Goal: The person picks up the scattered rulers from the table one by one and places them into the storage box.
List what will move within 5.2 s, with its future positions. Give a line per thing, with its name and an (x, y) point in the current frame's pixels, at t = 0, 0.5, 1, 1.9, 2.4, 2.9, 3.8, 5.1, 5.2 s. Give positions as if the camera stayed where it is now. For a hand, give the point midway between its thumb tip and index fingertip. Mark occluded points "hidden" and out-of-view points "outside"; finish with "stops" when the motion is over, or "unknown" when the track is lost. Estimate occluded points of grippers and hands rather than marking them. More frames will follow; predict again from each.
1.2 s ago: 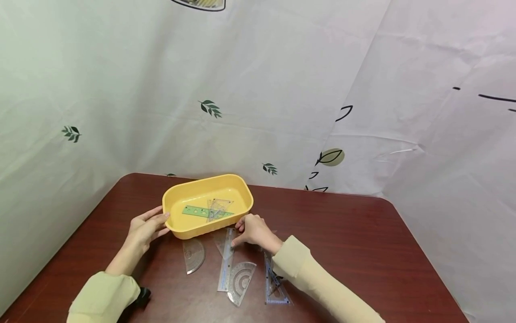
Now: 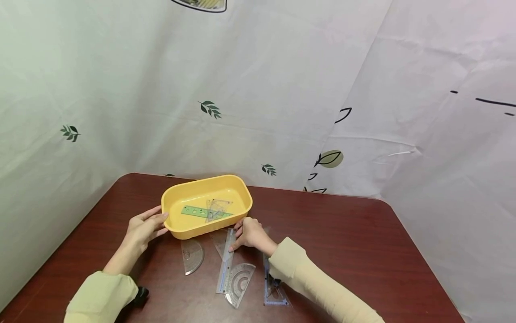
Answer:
clear straight ruler: (226, 260) (226, 260) (228, 258) (210, 198) (206, 203) (204, 212) (201, 218) stops
right hand: (226, 244) (229, 236) (227, 229) (222, 182) (218, 189) (216, 194) (212, 205) (221, 195) (223, 198)

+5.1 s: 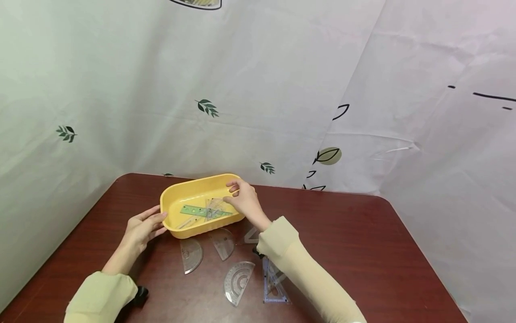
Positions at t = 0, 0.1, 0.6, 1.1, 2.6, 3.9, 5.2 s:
clear plastic protractor: (223, 243) (223, 243) (223, 243) (223, 243) (221, 246) (223, 221) (212, 210)
right hand: (219, 194) (221, 196) (223, 222) (220, 238) (218, 247) (215, 212) (209, 207)

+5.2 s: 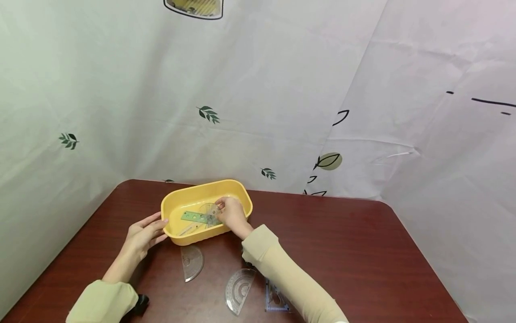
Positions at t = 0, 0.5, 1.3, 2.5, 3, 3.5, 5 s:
right hand: (210, 212) (213, 212) (211, 212) (192, 218) (185, 246) (187, 267) (187, 267)

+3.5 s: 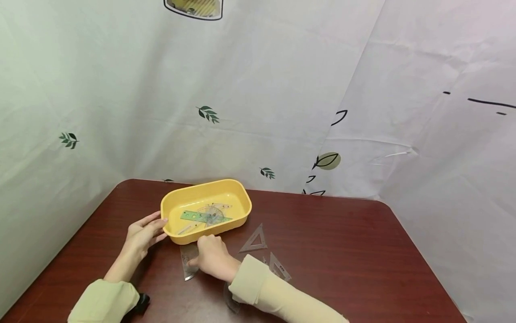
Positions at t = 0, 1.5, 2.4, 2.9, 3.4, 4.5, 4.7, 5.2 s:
clear plastic protractor: (189, 262) (187, 264) (194, 260) (201, 234) (200, 216) (207, 214) stops
right hand: (187, 266) (186, 266) (191, 256) (196, 234) (200, 213) (205, 210) stops

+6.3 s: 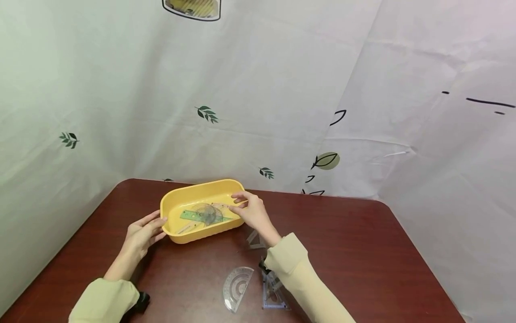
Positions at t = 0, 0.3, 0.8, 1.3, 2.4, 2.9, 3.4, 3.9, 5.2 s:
clear triangular set square: (256, 240) (256, 240) (256, 240) (252, 240) (254, 238) (255, 238) (256, 238) (258, 229) (231, 206)
right hand: (225, 204) (237, 212) (252, 222) (253, 233) (255, 234) (258, 235) (261, 228) (264, 219) (237, 193)

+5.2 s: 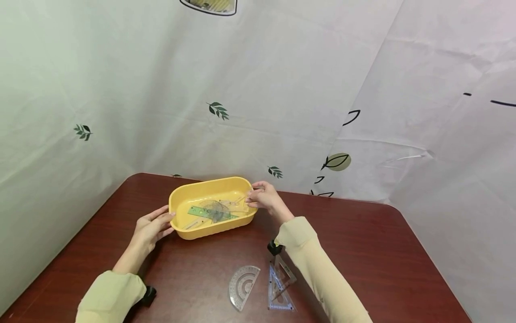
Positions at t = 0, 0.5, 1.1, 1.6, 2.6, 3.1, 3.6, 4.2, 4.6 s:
clear triangular set square: (240, 204) (230, 208) (226, 212) (223, 214) stops
right hand: (245, 191) (236, 196) (230, 200) (230, 202) (231, 200) (250, 216) (266, 240) (275, 266) (275, 272)

